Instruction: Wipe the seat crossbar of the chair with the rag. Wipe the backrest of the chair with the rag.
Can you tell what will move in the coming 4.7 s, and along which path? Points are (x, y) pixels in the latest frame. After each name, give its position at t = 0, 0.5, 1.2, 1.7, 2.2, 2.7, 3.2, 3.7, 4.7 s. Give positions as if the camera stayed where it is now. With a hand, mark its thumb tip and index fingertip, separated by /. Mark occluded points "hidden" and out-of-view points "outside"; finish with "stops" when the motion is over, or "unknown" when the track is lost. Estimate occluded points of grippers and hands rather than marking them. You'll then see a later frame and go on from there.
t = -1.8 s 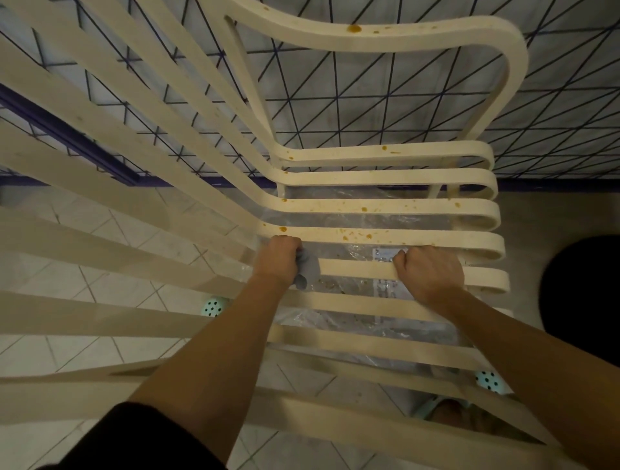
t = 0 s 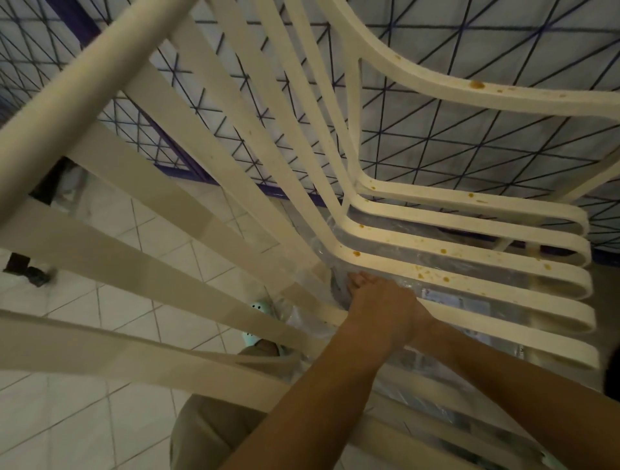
gray-blue rag: hidden hidden (304, 208) (224, 174) (175, 128) (229, 192) (269, 227) (311, 273) (299, 253)

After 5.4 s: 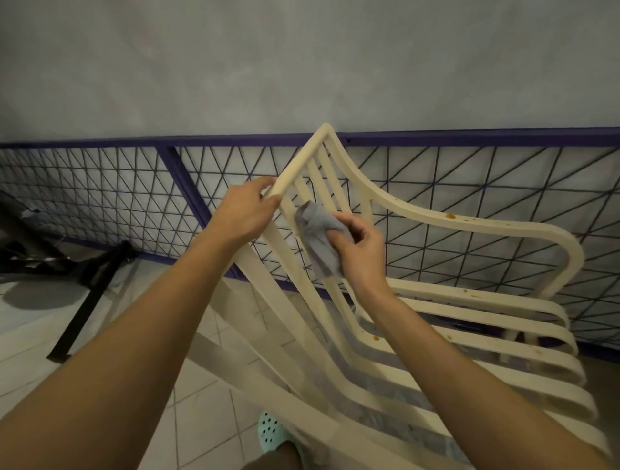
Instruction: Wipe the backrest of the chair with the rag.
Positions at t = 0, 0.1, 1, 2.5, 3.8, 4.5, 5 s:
gray-blue rag: (321, 235) (298, 246) (306, 218) (323, 268) (367, 331) (395, 341) (435, 354)
left hand: (278, 191)/(277, 172) (276, 189)/(278, 173) (290, 178)/(283, 186) (293, 213)/(278, 187) (287, 211)/(285, 172) (379, 281)/(382, 266) (439, 308)/(451, 306)
right hand: (333, 230)/(329, 217) (307, 239)/(305, 228) (313, 206)/(310, 196) (320, 284)/(318, 270) (357, 345)/(361, 333) (393, 359)/(393, 342) (412, 369)/(406, 353)

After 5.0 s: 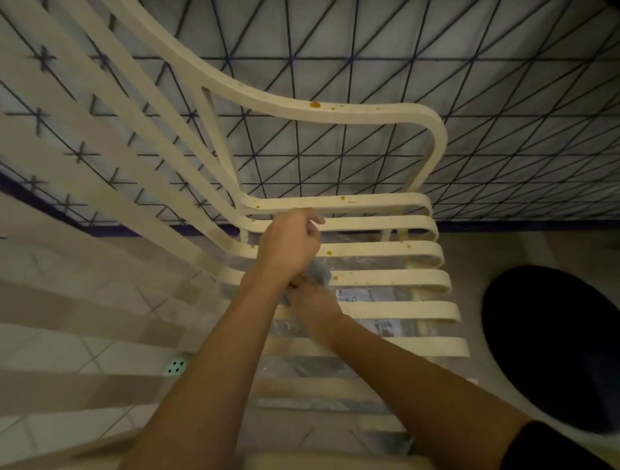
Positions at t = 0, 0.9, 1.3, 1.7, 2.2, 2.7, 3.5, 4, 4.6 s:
gray-blue rag: (316, 275) (390, 275) (346, 271) (348, 278) (384, 266) (425, 265) (373, 277) (367, 277) (377, 277)
left hand: (309, 227)/(323, 221) (324, 240)/(334, 235) (326, 249)/(335, 243) (325, 274)/(343, 244) (366, 263)/(361, 247) (370, 311)/(365, 294) (363, 336)/(348, 294) (359, 322)/(346, 313) (362, 334)/(348, 298)
right hand: (293, 298)/(287, 282) (405, 312)/(373, 275) (342, 296)/(322, 268) (361, 279)/(340, 261) (414, 276)/(395, 254) (442, 284)/(429, 260) (394, 292)/(371, 275) (386, 299)/(362, 273) (399, 300)/(383, 281)

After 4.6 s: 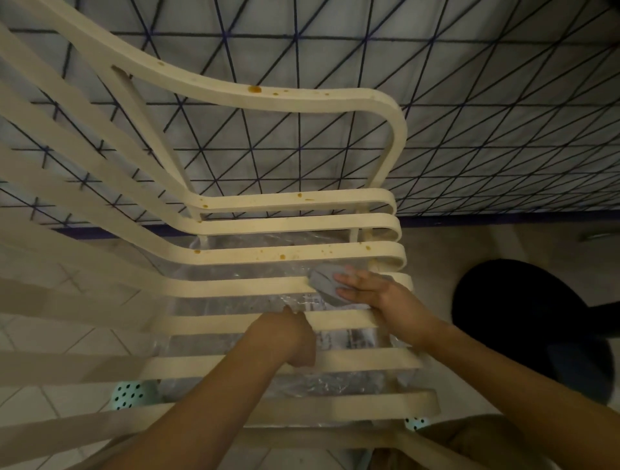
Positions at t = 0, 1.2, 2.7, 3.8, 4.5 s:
gray-blue rag: (332, 285) (388, 253) (350, 249) (356, 249) (336, 248)
left hand: (310, 352)/(299, 309) (317, 346)/(302, 319) (314, 326)/(309, 311) (311, 332)/(314, 280) (309, 331)/(313, 281)
right hand: (356, 309)/(338, 289) (415, 269)/(396, 247) (366, 258)/(350, 244) (348, 269)/(336, 240) (353, 273)/(330, 245)

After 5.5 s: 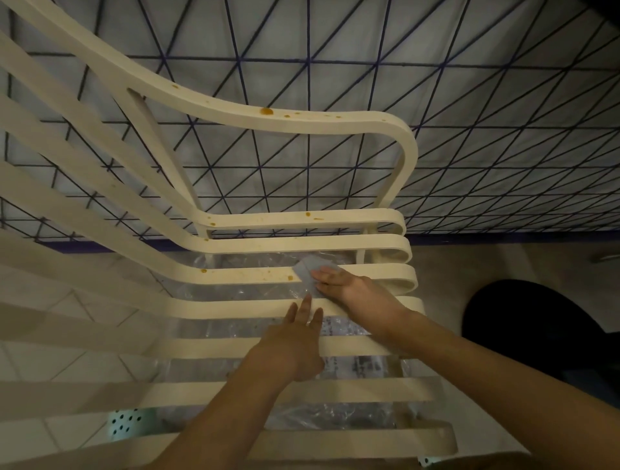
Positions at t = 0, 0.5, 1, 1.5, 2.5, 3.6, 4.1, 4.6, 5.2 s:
gray-blue rag: (314, 273) (304, 271) (303, 273) (300, 279) (304, 273) (222, 277) (251, 277) (209, 275) (269, 287)
left hand: (320, 360)/(320, 304) (321, 360)/(321, 305) (322, 359)/(323, 306) (295, 285)/(296, 265) (303, 279)/(304, 264) (214, 284)/(231, 260) (244, 285)/(253, 268) (212, 284)/(222, 264) (263, 290)/(270, 253)
right hand: (340, 304)/(313, 282) (320, 290)/(300, 273) (327, 293)/(303, 277) (306, 280)/(287, 261) (329, 258)/(332, 276) (330, 258)/(336, 278) (328, 257)/(333, 277) (330, 258)/(334, 275) (271, 298)/(259, 265)

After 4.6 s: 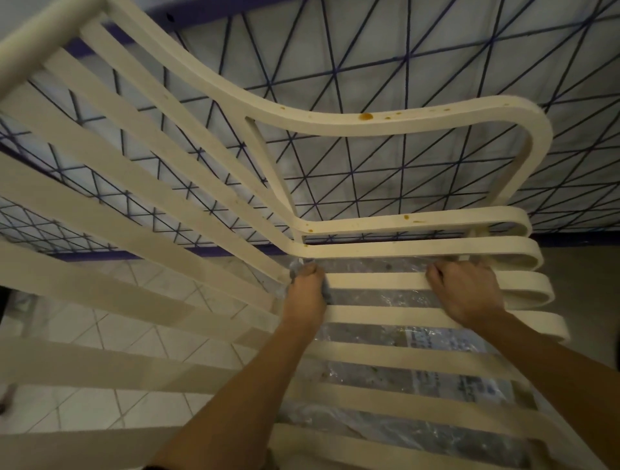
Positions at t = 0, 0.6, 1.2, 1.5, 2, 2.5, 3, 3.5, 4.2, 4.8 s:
gray-blue rag: (310, 280) (370, 294) (289, 280) (263, 276) (153, 203) (8, 117) (121, 192) (82, 173) (37, 139) (85, 163)
left hand: (313, 288)/(321, 269) (365, 297)/(370, 259) outside (12, 75)/(13, 5) outside/(1, 5) outside/(12, 17) outside/(1, 3) outside outside/(0, 1) (13, 46)/(10, 5)
right hand: (435, 265)/(440, 283) (372, 305)/(358, 271) (288, 291)/(288, 288) (265, 262)/(255, 272) (152, 209)/(141, 176) (8, 129)/outside (138, 217)/(118, 165) (92, 195)/(77, 144) (70, 169)/(35, 113) (127, 201)/(96, 148)

